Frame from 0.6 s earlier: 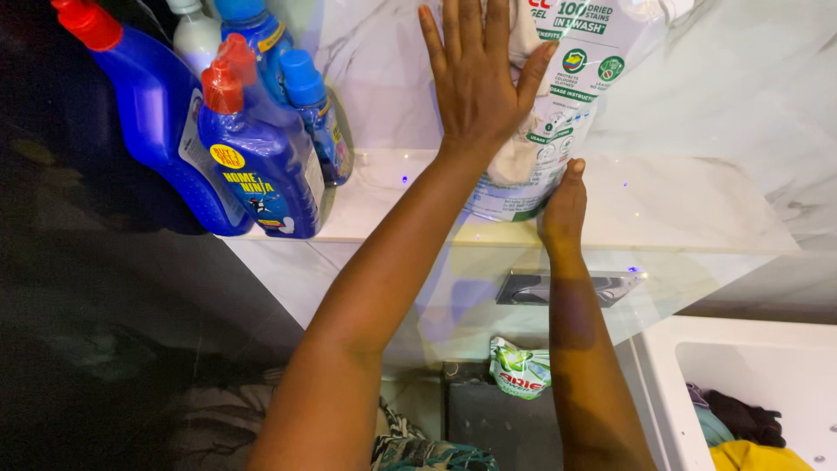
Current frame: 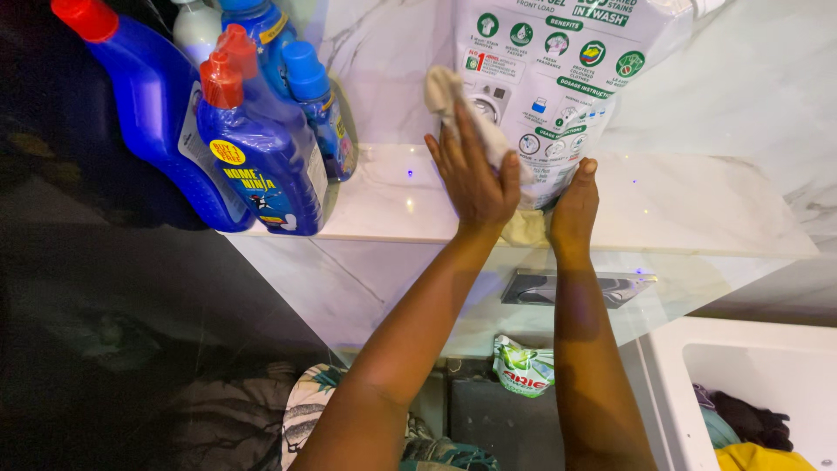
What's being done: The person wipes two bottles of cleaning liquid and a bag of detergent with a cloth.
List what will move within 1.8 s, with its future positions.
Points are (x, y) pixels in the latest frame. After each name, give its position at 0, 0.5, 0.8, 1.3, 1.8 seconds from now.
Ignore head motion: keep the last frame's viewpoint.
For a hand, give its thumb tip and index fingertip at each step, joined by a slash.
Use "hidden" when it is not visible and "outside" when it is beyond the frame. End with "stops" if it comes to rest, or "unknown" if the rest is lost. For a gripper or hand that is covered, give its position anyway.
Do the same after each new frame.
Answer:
off-white cleaning cloth: (487, 141) (508, 198) (517, 208) (482, 190) (592, 177)
left hand: (519, 150)/(463, 105) (491, 159)/(441, 143) (514, 180)/(446, 162) (513, 180)/(461, 174) (464, 132)/(445, 119)
right hand: (595, 163)/(563, 148) (594, 167)/(563, 149) (599, 167)/(559, 149) (506, 255)/(527, 218) (612, 195)/(628, 180)

